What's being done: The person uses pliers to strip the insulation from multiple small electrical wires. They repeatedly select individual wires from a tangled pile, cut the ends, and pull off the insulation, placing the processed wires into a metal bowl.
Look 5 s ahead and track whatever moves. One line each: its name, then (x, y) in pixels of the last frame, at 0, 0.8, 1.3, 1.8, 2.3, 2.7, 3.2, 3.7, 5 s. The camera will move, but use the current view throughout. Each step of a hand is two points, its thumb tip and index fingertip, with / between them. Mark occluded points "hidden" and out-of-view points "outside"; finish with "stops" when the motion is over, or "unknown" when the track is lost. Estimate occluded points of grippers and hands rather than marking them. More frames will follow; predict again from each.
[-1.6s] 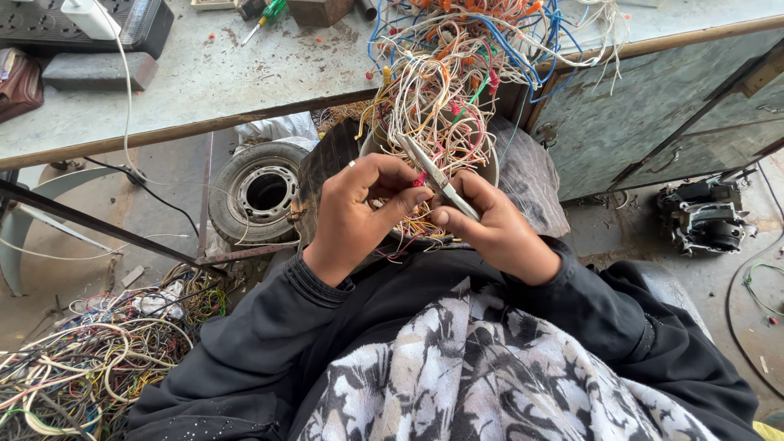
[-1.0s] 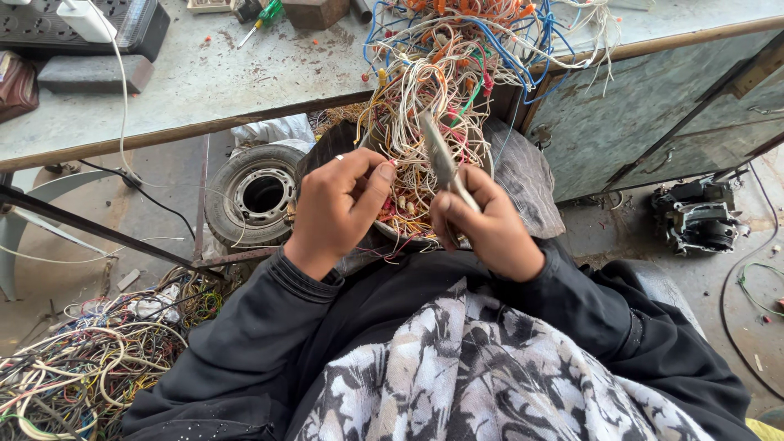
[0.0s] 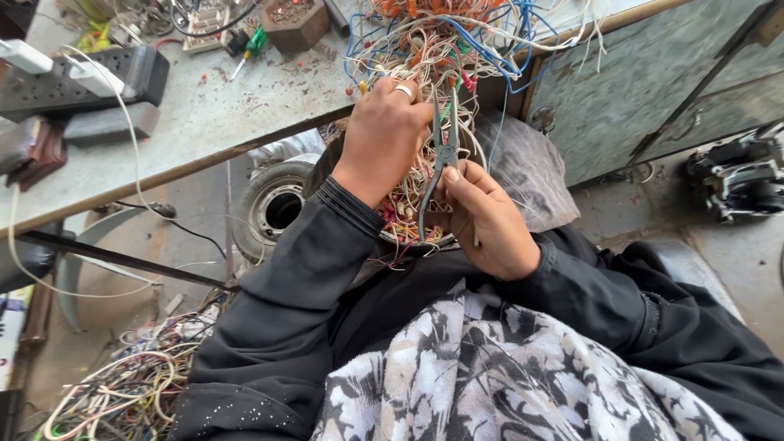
metal needle-nose pliers: (446, 156) (410, 184) (405, 195) (405, 196) (404, 199) (402, 189) (397, 185) (405, 189) (435, 148)
tangled bunch of white and colored wires: (423, 83) (410, 89) (398, 98) (401, 100) (398, 104) (393, 115) (384, 115) (379, 113) (377, 111)
pink wire connector: (401, 124) (374, 141) (363, 147) (363, 151) (369, 165) (382, 179) (381, 183) (385, 184) hidden
left hand: (421, 127)/(421, 121) (377, 147)/(368, 137) (363, 157)/(357, 146) (360, 160)/(353, 147) (367, 173)/(361, 161) (380, 189)/(375, 173) (379, 191)/(375, 176) (383, 192)/(379, 178) (375, 192)/(376, 179)
right hand: (455, 173)/(450, 185) (419, 198)/(402, 193) (415, 211)/(400, 207) (411, 212)/(400, 207) (411, 214)/(402, 213) (411, 206)/(400, 202) (404, 198)/(387, 196) (399, 210)/(399, 189) (430, 176)/(435, 166)

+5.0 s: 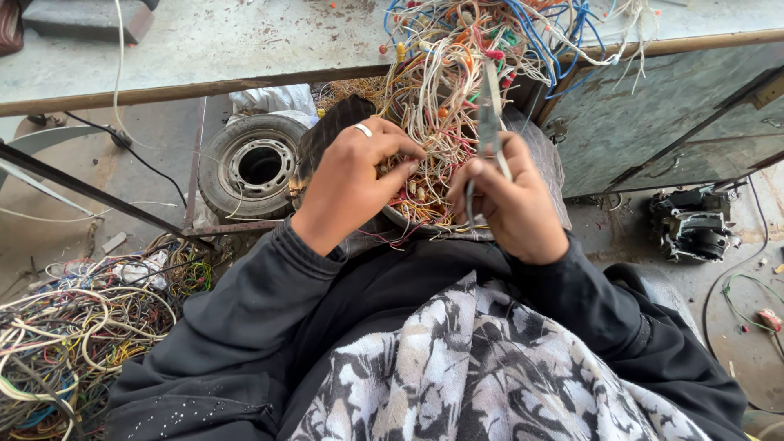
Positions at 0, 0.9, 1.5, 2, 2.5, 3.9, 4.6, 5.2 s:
metal needle-nose pliers: (489, 132) (474, 148) (457, 154) (447, 164) (448, 165) (464, 159) (460, 167) (457, 159)
tangled bunch of white and colored wires: (448, 80) (448, 80) (453, 75) (458, 73) (465, 68) (463, 71) stops
orange wire connector: hidden hidden hidden (396, 70) (431, 106) (454, 147) (459, 151) hidden
left hand: (417, 165)/(421, 151) (435, 109)/(441, 96) (431, 114)/(429, 108) (409, 74)/(407, 65) (438, 117)/(441, 95) (447, 153)/(454, 136) (452, 153)/(456, 138) (407, 161)/(404, 153)
right hand: (477, 162)/(482, 152) (481, 171)/(477, 165) (465, 179)/(456, 168) (457, 183)/(446, 176) (457, 190)/(446, 175) (471, 174)/(452, 162) (455, 187)/(451, 201) (460, 179)/(449, 167)

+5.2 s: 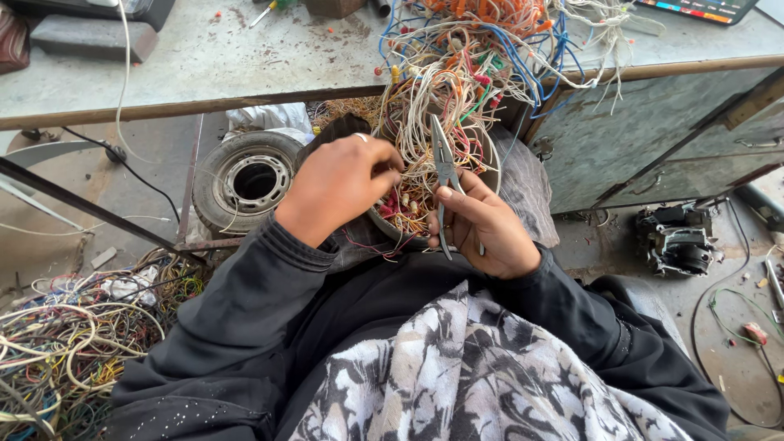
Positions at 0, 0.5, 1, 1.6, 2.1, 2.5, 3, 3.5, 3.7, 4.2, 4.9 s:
metal needle-nose pliers: (445, 172) (435, 172) (431, 179) (433, 172) (437, 169) (432, 157) (416, 119) (410, 112) (410, 112) (416, 117) (429, 121)
tangled bunch of white and colored wires: (446, 93) (446, 93) (446, 93) (446, 93) (441, 89) (453, 87) (438, 81) (438, 76) (438, 74) (441, 77) (449, 78)
red wire connector: (377, 71) (377, 71) (377, 71) (377, 71) (397, 71) (400, 93) (392, 99) (394, 100) (394, 99) (400, 106) (417, 116)
left hand: (398, 173)/(395, 165) (383, 102)/(384, 84) (401, 86)/(395, 77) (373, 81)/(371, 59) (396, 74)/(392, 71) (385, 89)/(394, 95) (385, 99)/(391, 92) (385, 99)/(390, 96) (386, 98)/(390, 94) (391, 104)/(396, 100) (414, 121)/(411, 113)
right hand: (448, 190)/(438, 179) (450, 189)/(451, 189) (448, 193)/(440, 196) (453, 188)/(446, 195) (452, 187)/(435, 176) (443, 179)/(436, 171) (431, 130)/(422, 127) (429, 128)/(414, 122) (428, 131)/(414, 123) (423, 125)/(420, 128) (425, 139)/(421, 146)

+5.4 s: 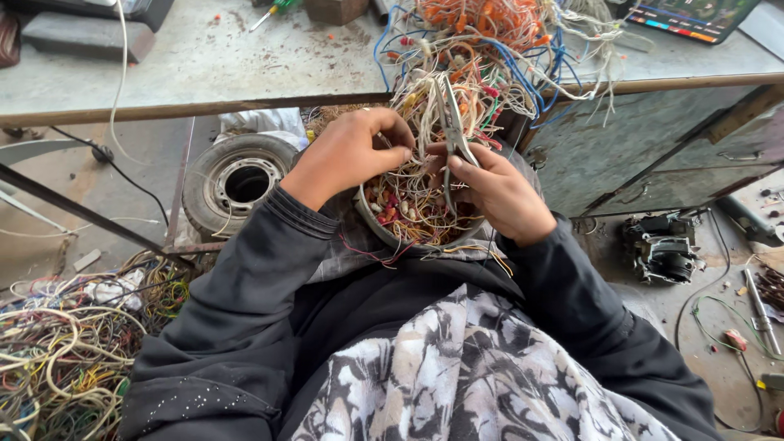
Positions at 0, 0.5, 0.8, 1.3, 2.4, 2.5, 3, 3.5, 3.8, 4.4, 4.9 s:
metal needle-nose pliers: (456, 140) (511, 122) (576, 102) (588, 103) (585, 121) (590, 124) (610, 103) (614, 102) (608, 112) (559, 116) (519, 130)
tangled bunch of white and colored wires: (453, 98) (453, 98) (453, 98) (453, 98) (453, 98) (453, 98) (453, 98) (453, 98) (479, 108) (459, 105) (460, 110)
left hand: (405, 152)/(405, 143) (410, 139)/(409, 131) (456, 199)/(468, 177) (420, 227)/(411, 201) (483, 237)/(495, 221) (477, 261)/(478, 255) (495, 243)/(515, 216) (511, 249)/(515, 249) (438, 146)/(448, 141) (427, 131)/(426, 84) (404, 89)/(412, 69)
right hand: (456, 160)/(433, 149) (513, 148)/(484, 134) (564, 131)/(539, 122) (579, 133)/(557, 126) (588, 137)/(569, 138) (595, 138)/(576, 141) (603, 130)/(571, 117) (605, 131)/(576, 118) (604, 131)/(576, 120) (554, 143)/(525, 127) (514, 158)/(491, 140)

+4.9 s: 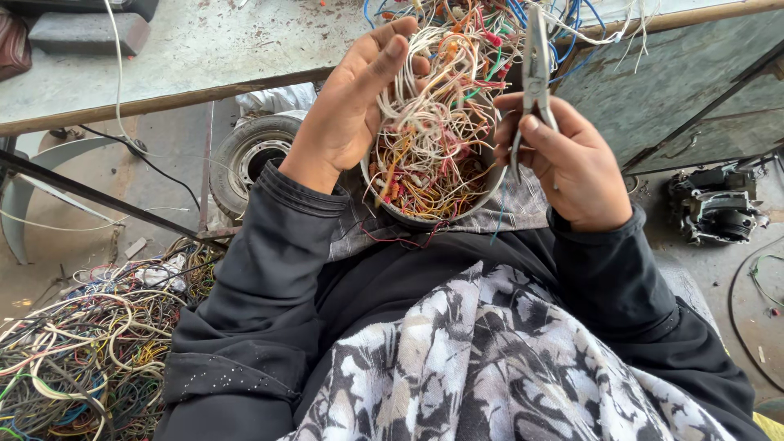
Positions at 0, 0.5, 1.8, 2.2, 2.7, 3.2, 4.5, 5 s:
metal needle-nose pliers: (535, 88) (515, 98) (465, 132) (464, 134) (463, 133) (463, 137) (449, 162) (473, 136)
tangled bunch of white and colored wires: (443, 76) (450, 72) (455, 53) (459, 51) (460, 54) (460, 54) (468, 65) (478, 51)
orange wire connector: hidden (439, 83) (456, 118) (457, 127) (462, 128) hidden hidden hidden
left hand: (396, 54)/(409, 29) (427, 112)/(408, 46) (455, 124)/(459, 106) (453, 131)/(459, 112) (452, 135)/(459, 117) (456, 136)/(463, 122) (436, 44)/(441, 31) (459, 44)/(449, 36)
right hand: (530, 121)/(504, 102) (512, 124)/(491, 108) (469, 156)/(446, 140) (470, 159)/(445, 138) (466, 157)/(446, 131) (455, 159)/(456, 174) (451, 179)/(401, 171) (472, 154)/(430, 144)

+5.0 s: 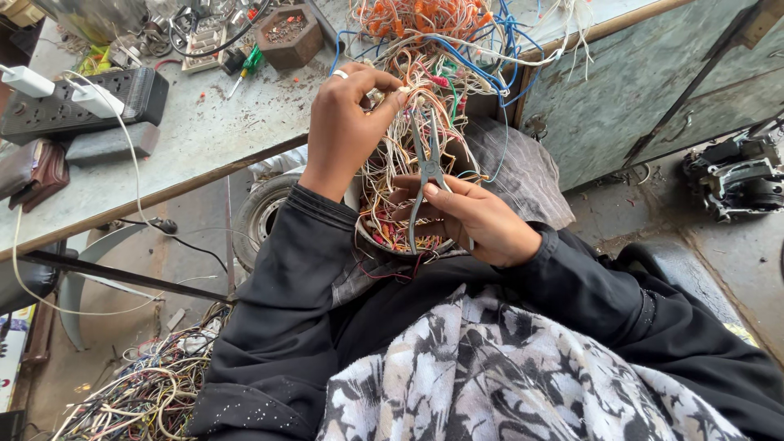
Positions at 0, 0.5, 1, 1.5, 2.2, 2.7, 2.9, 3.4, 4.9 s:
metal needle-nose pliers: (430, 169) (426, 157) (421, 142) (411, 115) (413, 152) (412, 135) (406, 136) (409, 131) (398, 137)
tangled bunch of white and colored wires: (419, 98) (401, 101) (399, 109) (400, 92) (394, 103) (403, 90) (402, 91) (402, 92) (391, 101)
white wire connector: (403, 92) (368, 98) (376, 113) (377, 120) (361, 99) (387, 126) (387, 126) (386, 129) (376, 130)
left hand: (402, 95)/(394, 90) (369, 102)/(368, 93) (376, 114)/(370, 108) (386, 121)/(387, 106) (367, 101)/(362, 94) (391, 133)/(385, 121) (389, 132)/(384, 121) (392, 135)/(384, 126) (380, 132)/(379, 120)
right hand: (431, 185)/(396, 183) (428, 173)/(398, 171) (422, 158)/(391, 156) (413, 132)/(386, 128) (417, 167)/(403, 170) (417, 152)/(406, 151) (411, 151)/(394, 148) (404, 145)/(407, 158) (412, 150)/(393, 138)

